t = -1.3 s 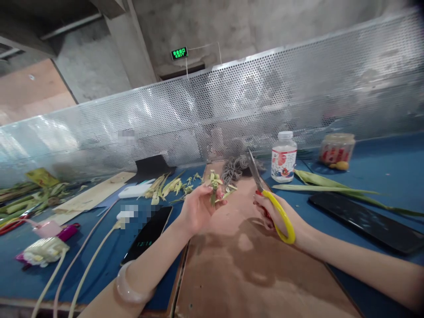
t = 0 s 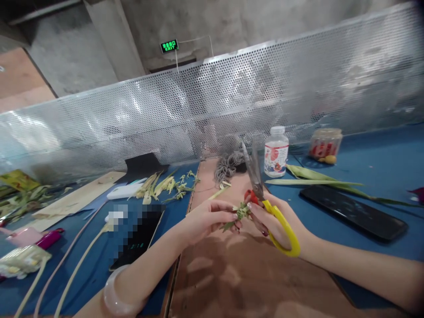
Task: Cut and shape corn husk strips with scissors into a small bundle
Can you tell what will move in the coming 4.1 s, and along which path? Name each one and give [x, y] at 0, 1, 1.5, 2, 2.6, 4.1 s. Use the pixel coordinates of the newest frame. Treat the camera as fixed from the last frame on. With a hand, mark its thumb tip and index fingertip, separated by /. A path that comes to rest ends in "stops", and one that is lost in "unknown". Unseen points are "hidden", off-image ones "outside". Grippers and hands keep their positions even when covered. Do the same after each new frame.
red and yellow handled scissors: [263, 200] [261, 199] [263, 194] [265, 190] [262, 189] [261, 189]
small knotted corn husk bundle: [239, 215] [237, 211] [239, 209] [182, 173] [188, 177] [180, 186]
left hand: [237, 219]/[242, 218] [237, 211]/[238, 222] [238, 214]/[237, 222] [183, 174]/[182, 177] [188, 176]/[185, 182] [179, 187]/[175, 186]
right hand: [246, 204]/[252, 211] [244, 207]/[253, 210] [246, 199]/[261, 218] [251, 190]/[255, 199] [250, 189]/[252, 202] [251, 190]/[250, 199]

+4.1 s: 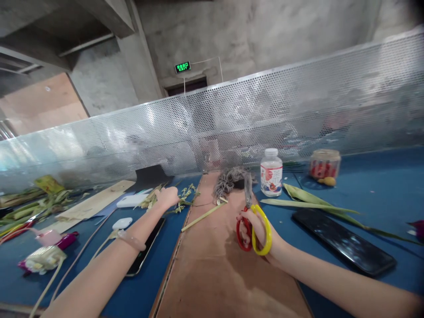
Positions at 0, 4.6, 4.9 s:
red and yellow handled scissors: [251, 210] [266, 197] [255, 194]
long pale corn husk strip: [202, 216] [202, 216] [211, 212]
left hand: [181, 201]/[177, 200] outside [216, 205]/[216, 199]
right hand: [241, 211]/[241, 219] [256, 196]/[257, 201] [256, 201]/[261, 195]

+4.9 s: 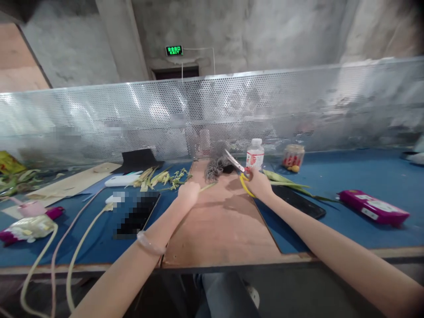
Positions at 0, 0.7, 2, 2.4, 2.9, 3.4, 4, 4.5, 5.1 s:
red and yellow handled scissors: [242, 172] [241, 191] [247, 192] stops
long pale corn husk strip: [204, 188] [201, 174] [197, 178] [199, 180] [197, 178] [198, 179] [197, 177] [197, 177] [196, 174]
left hand: [210, 180]/[210, 176] [200, 179]/[199, 178] [198, 187]/[198, 184] [200, 189]/[199, 185] [199, 188]/[200, 186] [202, 187]/[202, 186] [200, 188]/[200, 181] [198, 187]/[194, 175] [199, 190]/[198, 180]
right hand: [241, 179]/[246, 175] [236, 184]/[236, 181] [195, 193]/[196, 194] [196, 194]/[197, 196] [196, 193]/[196, 194] [198, 192]/[198, 192] [199, 187]/[199, 187] [205, 188]/[198, 180] [203, 200]/[194, 184]

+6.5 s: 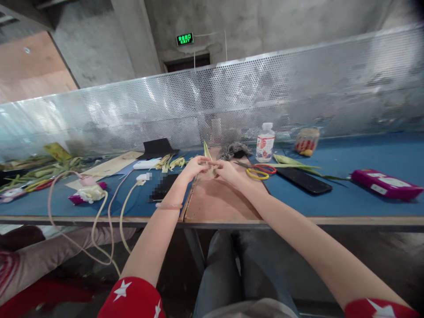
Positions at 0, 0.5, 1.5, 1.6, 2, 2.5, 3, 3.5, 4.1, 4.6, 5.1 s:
right hand: [217, 172]/[208, 163] [214, 170]/[210, 159] [215, 172]/[208, 160] [215, 173]/[207, 160] [214, 171]/[209, 159] [215, 171]/[208, 158] [216, 172]/[208, 155] [216, 171]/[208, 154] [217, 167]/[212, 150] [216, 166]/[214, 149] [216, 165]/[217, 149]

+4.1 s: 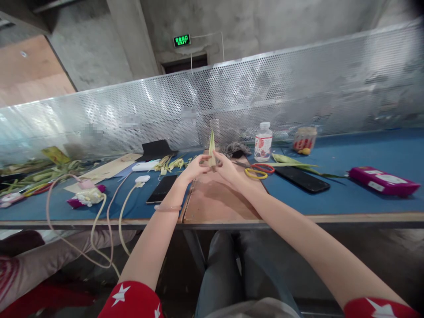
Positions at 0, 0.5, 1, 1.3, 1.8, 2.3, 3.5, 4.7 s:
long pale corn husk strip: [212, 152] [212, 152] [213, 152] [214, 151] [213, 153] [210, 154] [209, 156] [214, 170]
right hand: [215, 168]/[211, 151] [214, 167]/[212, 150] [215, 166]/[215, 150] [214, 166]/[215, 150] [213, 166]/[214, 151] [211, 168]/[212, 153] [210, 171]/[208, 152] [222, 154]/[219, 154]

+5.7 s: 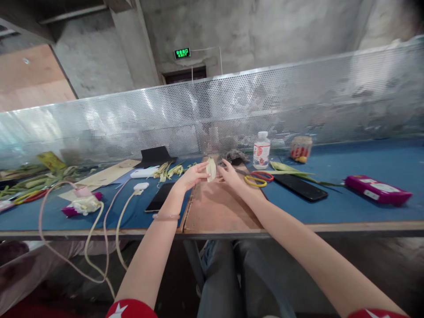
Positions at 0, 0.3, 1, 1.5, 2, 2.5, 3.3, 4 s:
long pale corn husk strip: [211, 170] [209, 168] [206, 163] [202, 159] [201, 158] [205, 159] [199, 164] [199, 161]
left hand: [210, 176]/[212, 162] [208, 174]/[210, 163] [208, 169]/[207, 167] [208, 169]/[210, 169] [208, 170]/[209, 170] [208, 172]/[208, 172] [208, 172]/[210, 173] [210, 172]/[212, 171]
right hand: [217, 168]/[216, 162] [214, 171]/[209, 168] [209, 180]/[210, 177] [204, 177]/[206, 183] [207, 173]/[208, 179] [205, 177]/[208, 182] [209, 177]/[210, 175] [209, 171]/[210, 177]

